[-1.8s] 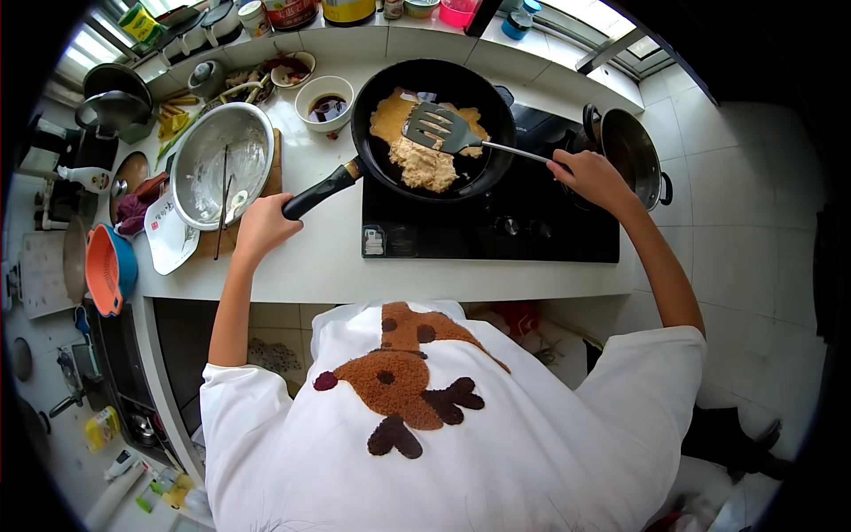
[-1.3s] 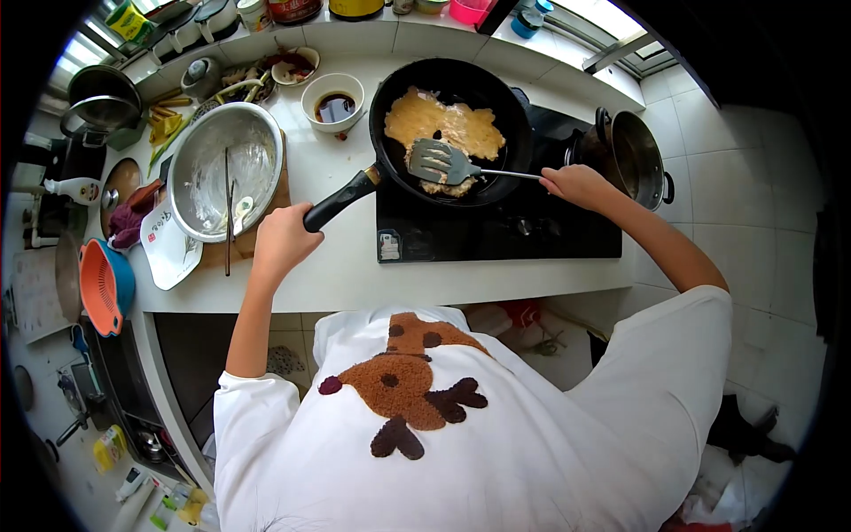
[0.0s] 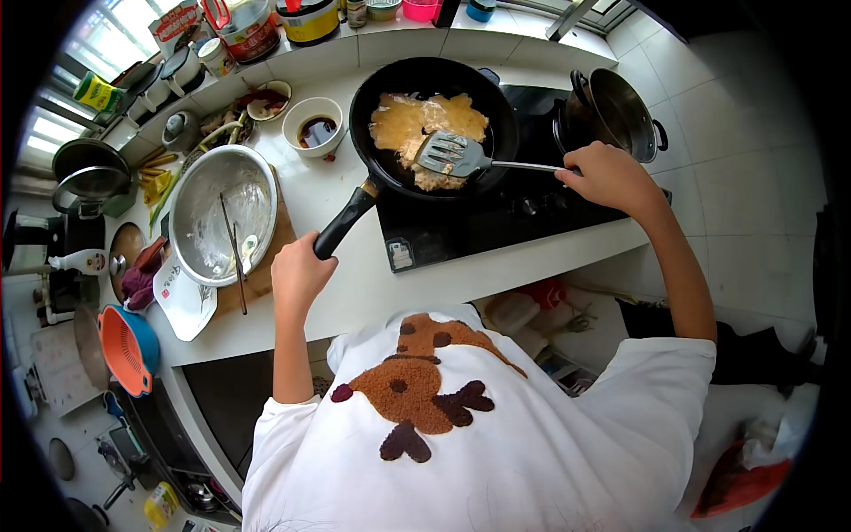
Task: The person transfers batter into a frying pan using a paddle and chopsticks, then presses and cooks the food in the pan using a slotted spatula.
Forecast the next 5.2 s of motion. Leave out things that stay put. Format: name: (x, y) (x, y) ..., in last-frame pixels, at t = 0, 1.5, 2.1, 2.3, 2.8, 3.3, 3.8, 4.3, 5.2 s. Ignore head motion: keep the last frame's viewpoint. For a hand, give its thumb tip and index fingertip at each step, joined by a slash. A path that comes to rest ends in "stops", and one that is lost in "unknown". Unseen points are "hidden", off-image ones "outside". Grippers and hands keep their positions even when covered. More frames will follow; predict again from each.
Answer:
slotted metal spatula: (500, 164) (536, 123) (513, 122) (490, 100) (511, 121) (496, 123) (519, 144) (521, 147) (477, 162)
ragged-edged golden pancake: (455, 116) (443, 103) (431, 105) (442, 110) (435, 104) (442, 107) stops
right hand: (563, 171)/(578, 175) (570, 132)/(570, 133) (544, 135)/(560, 141) (532, 118)/(532, 119) (552, 132)/(553, 138) (540, 132)/(551, 136) (561, 153)/(572, 160) (568, 152)/(577, 154) (526, 157)/(548, 166)

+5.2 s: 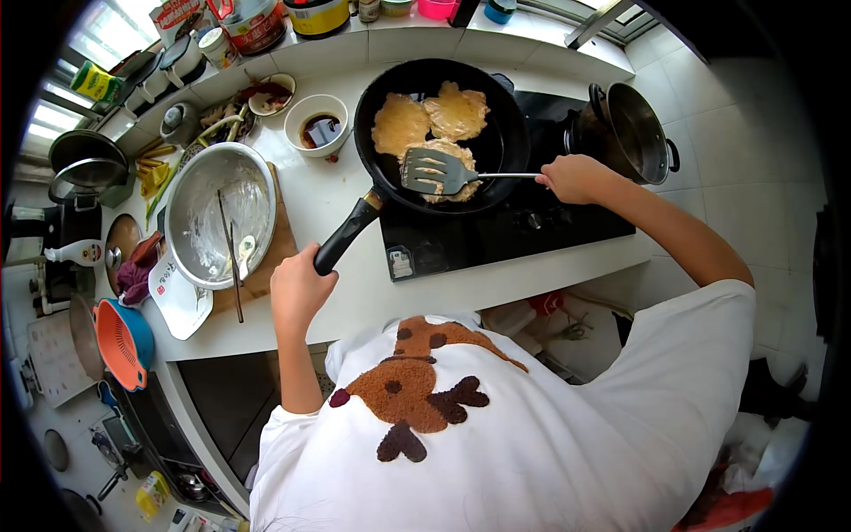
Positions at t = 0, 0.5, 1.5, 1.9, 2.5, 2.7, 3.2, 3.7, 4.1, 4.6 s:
black frying pan: (441, 137) (439, 136) (453, 150) (453, 142) (444, 133) stops
slotted metal spatula: (487, 176) (487, 170) (550, 211) (513, 208) (490, 197) (488, 193) (519, 186) (518, 200) (472, 206) (492, 223)
thick lumpy pancake: (444, 173) (442, 169) (461, 170) (460, 165) (459, 164) (458, 163) (460, 172) (456, 166) stops
smooth oval golden pancake: (400, 125) (400, 125) (402, 142) (403, 154) stops
ragged-edged golden pancake: (456, 112) (456, 112) (447, 110) (433, 107) (427, 104) stops
left hand: (326, 271)/(318, 260) (326, 270)/(319, 257) (430, 296)/(428, 295) (497, 286)/(492, 287) (503, 287)/(497, 289) (504, 286)/(497, 290) (499, 285)/(493, 287) stops
right hand: (538, 176)/(559, 185) (536, 174)/(555, 179) (568, 243)/(572, 254) (511, 236)/(522, 240) (511, 248)/(516, 252) (510, 242)/(513, 246) (530, 218)/(537, 216) (516, 219)/(538, 237) (462, 227)/(477, 240) (491, 250)/(506, 263)

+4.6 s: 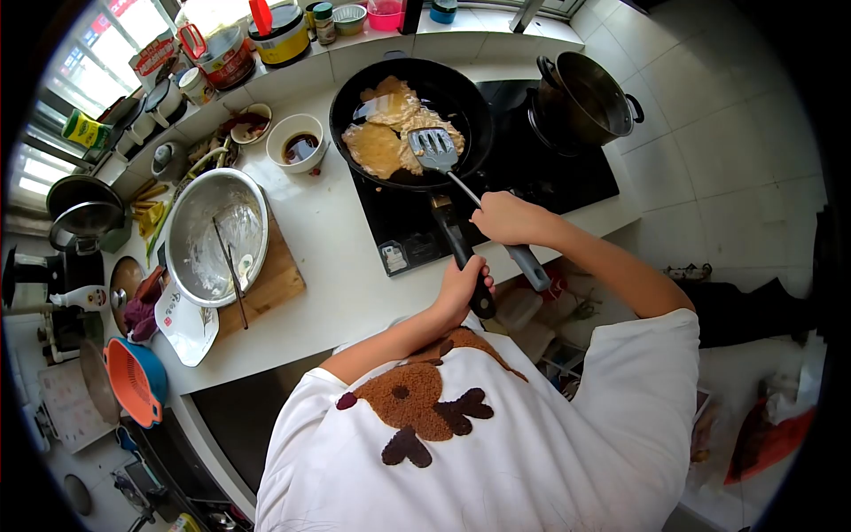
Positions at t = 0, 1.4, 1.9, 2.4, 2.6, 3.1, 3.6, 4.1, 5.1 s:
slotted metal spatula: (467, 190) (508, 133) (521, 109) (469, 150) (465, 152) (458, 159) (464, 113) (441, 148) (460, 149)
thick lumpy pancake: (425, 144) (430, 143) (425, 141) (415, 143) (415, 143) (413, 149) (417, 155) stops
smooth oval golden pancake: (374, 148) (374, 148) (368, 141) (365, 128) stops
ragged-edged golden pancake: (390, 101) (390, 101) (394, 98) (413, 104) stops
left hand: (483, 256)/(479, 260) (481, 255)/(476, 262) (456, 257)/(451, 261) (354, 262)/(348, 266) (352, 262)/(345, 265) stops
right hand: (470, 214)/(489, 226) (525, 131)/(540, 130) (549, 121)/(560, 123) (517, 144)/(527, 142) (508, 146)/(515, 139) (502, 152)/(517, 147) (510, 112)/(528, 116) (487, 144)/(504, 141) (502, 138)/(526, 142)

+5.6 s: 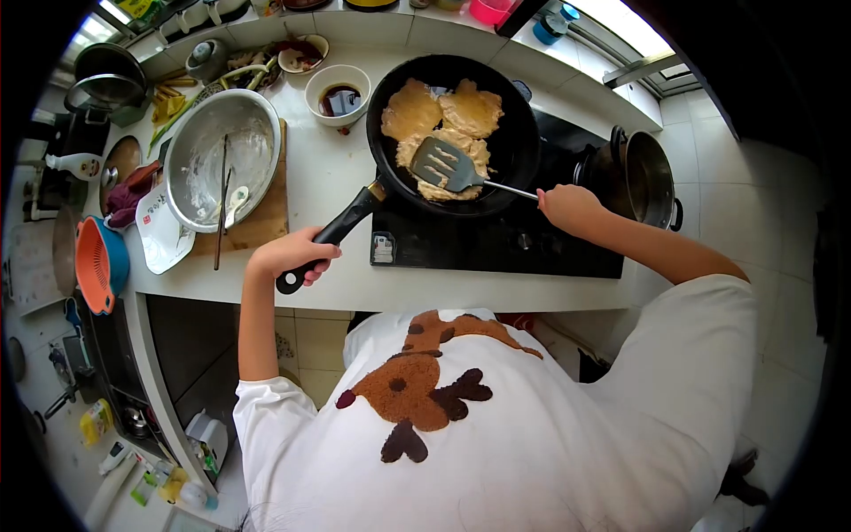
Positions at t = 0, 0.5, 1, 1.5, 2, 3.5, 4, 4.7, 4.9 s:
black frying pan: (453, 136) (460, 140) (461, 139) (464, 140) stops
slotted metal spatula: (493, 185) (506, 187) (498, 186) (487, 168) (500, 163) (568, 170) (570, 174) (540, 200) (525, 223)
thick lumpy pancake: (445, 165) (445, 155) (446, 154) (442, 165) (443, 163) (447, 161) (445, 161) (461, 170) (464, 170)
smooth oval golden pancake: (411, 110) (411, 110) (411, 110) (411, 110) (411, 110) (411, 110) (411, 110) (415, 126) (415, 134)
left hand: (339, 251)/(329, 251) (340, 251)/(330, 249) (340, 251)/(332, 251) (345, 253)/(336, 253) (353, 260)/(344, 260) (375, 273)/(366, 274) (375, 273)/(367, 273) (400, 285)/(388, 285) (433, 293)/(420, 292)
right hand: (537, 193)/(562, 209) (547, 188)/(568, 202) (540, 186)/(557, 202) (524, 181)/(534, 200) (538, 177)/(549, 195) (603, 152)/(617, 160) (603, 163)/(613, 166) (553, 228)/(559, 243) (532, 247)/(535, 262)

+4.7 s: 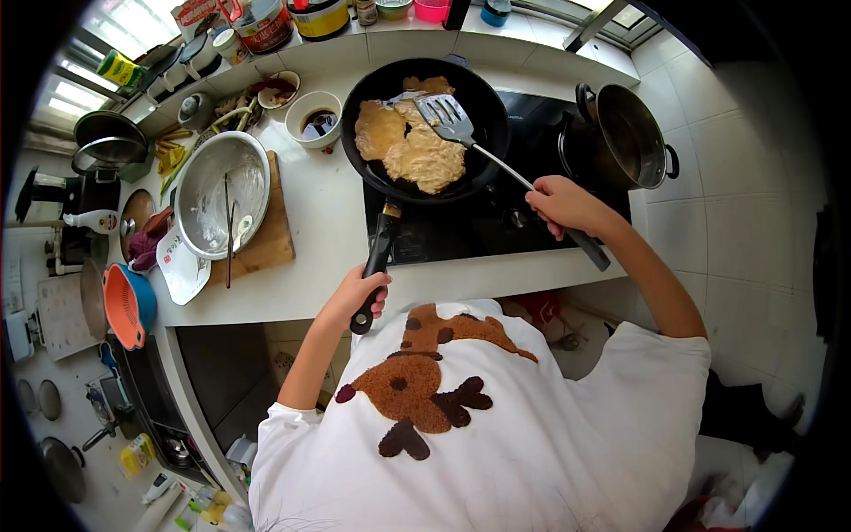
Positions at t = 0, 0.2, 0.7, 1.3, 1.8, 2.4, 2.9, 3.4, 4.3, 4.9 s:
black frying pan: (424, 130) (428, 131) (429, 131) (422, 127) (427, 124) (430, 123) (440, 126) stops
slotted metal spatula: (505, 168) (495, 193) (476, 193) (484, 173) (470, 168) (516, 160) (496, 140) (458, 129) (458, 136) (455, 143)
smooth oval golden pancake: (379, 130) (381, 137) (382, 144) (376, 137) (382, 131) (384, 128) (397, 120) (393, 125) stops
ragged-edged golden pancake: (425, 93) (423, 99) (415, 102) (409, 96) (418, 93) (424, 94) (450, 95) stops
left hand: (390, 275)/(380, 277) (423, 279)/(413, 280) (468, 273)/(464, 280) (449, 267)/(444, 271) (440, 264)/(430, 269) (428, 263)/(419, 267) (381, 256)/(371, 259) stops
right hand: (524, 191)/(536, 206) (507, 214)/(515, 229) (479, 231)/(486, 238) (493, 197)/(499, 213) (477, 197)/(484, 209) (530, 177)/(557, 196) (513, 153)/(531, 171) (478, 133)/(493, 151) (490, 151)/(493, 157) (492, 157)/(495, 163)

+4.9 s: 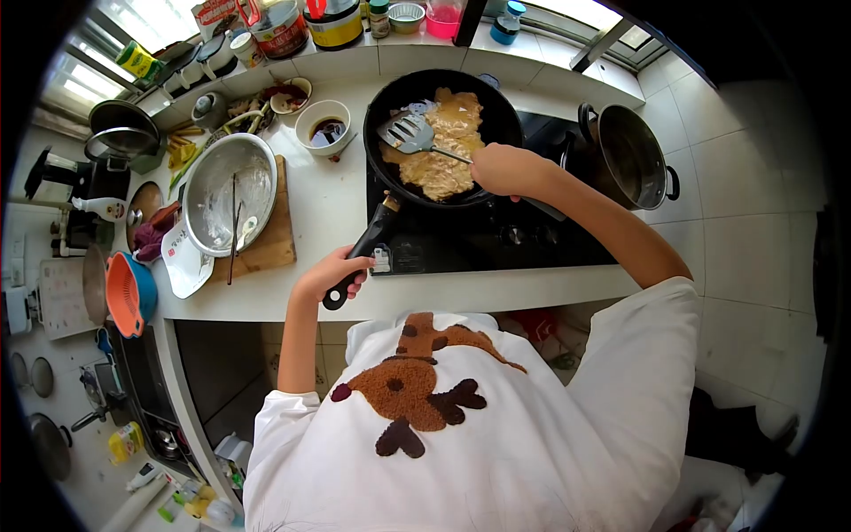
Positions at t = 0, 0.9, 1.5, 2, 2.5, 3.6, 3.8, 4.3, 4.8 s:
slotted metal spatula: (456, 157) (504, 151) (511, 147) (493, 180) (482, 168) (486, 186) (475, 173) (487, 171) (498, 174)
right hand: (490, 172)/(494, 179) (523, 164)/(533, 179) (527, 156)/(539, 176) (513, 207)/(519, 217) (504, 189)/(509, 199) (513, 205)/(532, 212) (504, 191)/(523, 200) (515, 182)/(534, 200) (530, 187)/(550, 199)

